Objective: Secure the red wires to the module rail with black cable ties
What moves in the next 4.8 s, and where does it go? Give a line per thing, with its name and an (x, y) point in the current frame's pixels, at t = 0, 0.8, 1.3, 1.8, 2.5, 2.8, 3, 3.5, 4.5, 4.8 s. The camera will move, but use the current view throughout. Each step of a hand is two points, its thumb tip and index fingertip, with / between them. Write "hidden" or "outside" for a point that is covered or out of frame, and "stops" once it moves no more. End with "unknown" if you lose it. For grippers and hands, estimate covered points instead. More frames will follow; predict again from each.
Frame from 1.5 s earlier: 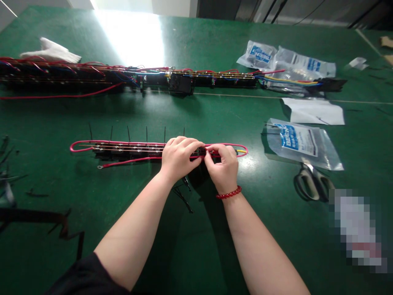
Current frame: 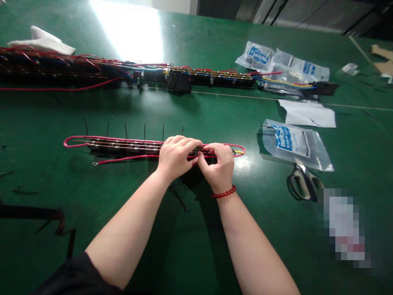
right hand: (202, 152)/(203, 152) (205, 149)/(203, 150) (206, 149)/(204, 151) (206, 151)/(203, 153) (206, 150)/(204, 152) (207, 150)/(204, 152) (206, 150)/(204, 152) (209, 151)/(205, 153) (208, 138)/(205, 138) (206, 137)/(204, 136)

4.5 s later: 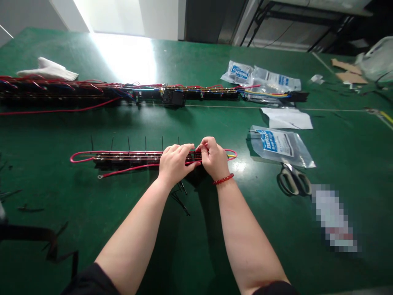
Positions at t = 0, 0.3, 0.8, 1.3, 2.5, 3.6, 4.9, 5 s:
left hand: (198, 162)/(194, 149) (196, 162)/(196, 155) (196, 162)/(195, 153) (196, 162)/(193, 152) (196, 162)/(194, 153) (195, 158)/(185, 140) (198, 160)/(190, 154) (198, 160)/(190, 154)
right hand: (204, 147)/(201, 146) (202, 145)/(200, 145) (196, 151)/(195, 145) (198, 152)/(195, 151) (200, 146)/(196, 148) stops

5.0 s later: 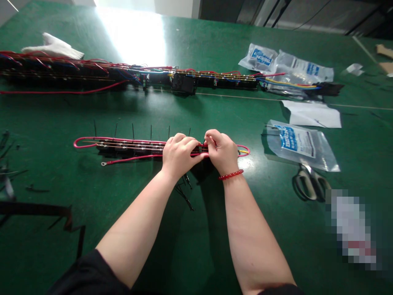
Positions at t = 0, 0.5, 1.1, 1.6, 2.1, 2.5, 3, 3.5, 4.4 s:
black cable tie: (204, 143) (204, 142) (205, 135) stops
left hand: (206, 153)/(198, 146) (204, 153)/(197, 146) (202, 154)/(205, 145) (207, 161)/(205, 145) (208, 158)/(205, 146) stops
right hand: (208, 138)/(204, 139) (207, 137)/(205, 138) (213, 143)/(206, 142) (253, 141)/(249, 137) (249, 147)/(245, 142) (243, 145)/(231, 144) (231, 149)/(230, 144) (215, 160)/(225, 143) (214, 159)/(226, 144)

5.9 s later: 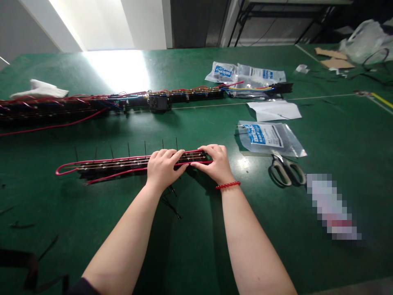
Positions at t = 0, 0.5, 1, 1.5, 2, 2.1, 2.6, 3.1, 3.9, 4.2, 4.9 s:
black cable tie: hidden hidden hidden hidden hidden hidden hidden (186, 169) (190, 159) stops
left hand: (186, 162)/(184, 151) (186, 162)/(183, 150) (185, 162)/(184, 150) (183, 160)/(182, 149) (179, 177)/(190, 174) (180, 178)/(192, 175) (184, 175)/(196, 170) (187, 170)/(191, 170) (185, 163)/(188, 158) stops
right hand: (192, 163)/(198, 150) (192, 162)/(197, 149) (192, 162)/(198, 148) (193, 161)/(198, 146) (193, 160)/(200, 146) (193, 161)/(200, 146) (193, 161)/(199, 145) (197, 156)/(203, 145) (194, 160)/(192, 158) (190, 163)/(187, 159) (191, 162)/(188, 161)

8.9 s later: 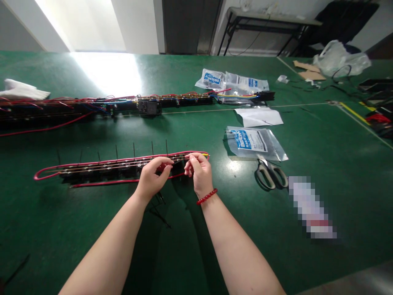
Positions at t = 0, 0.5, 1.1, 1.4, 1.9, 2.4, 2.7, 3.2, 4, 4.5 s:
short black module rail with red wires: (133, 169) (133, 169) (133, 169) (133, 169) (133, 169) (133, 169) (133, 169) (133, 167) (123, 168) (123, 168)
left hand: (170, 166)/(173, 163) (171, 165)/(171, 164) (170, 164)/(172, 164) (170, 164)/(172, 164) (167, 162)/(167, 158) (171, 164)/(171, 155) (170, 164)/(171, 155) (165, 163)/(171, 155) (157, 163)/(162, 155) (170, 164)/(167, 153)
right hand: (191, 155)/(187, 157) (189, 155)/(185, 159) (179, 161)/(176, 162) (177, 162)/(176, 162) (186, 159)/(186, 162) stops

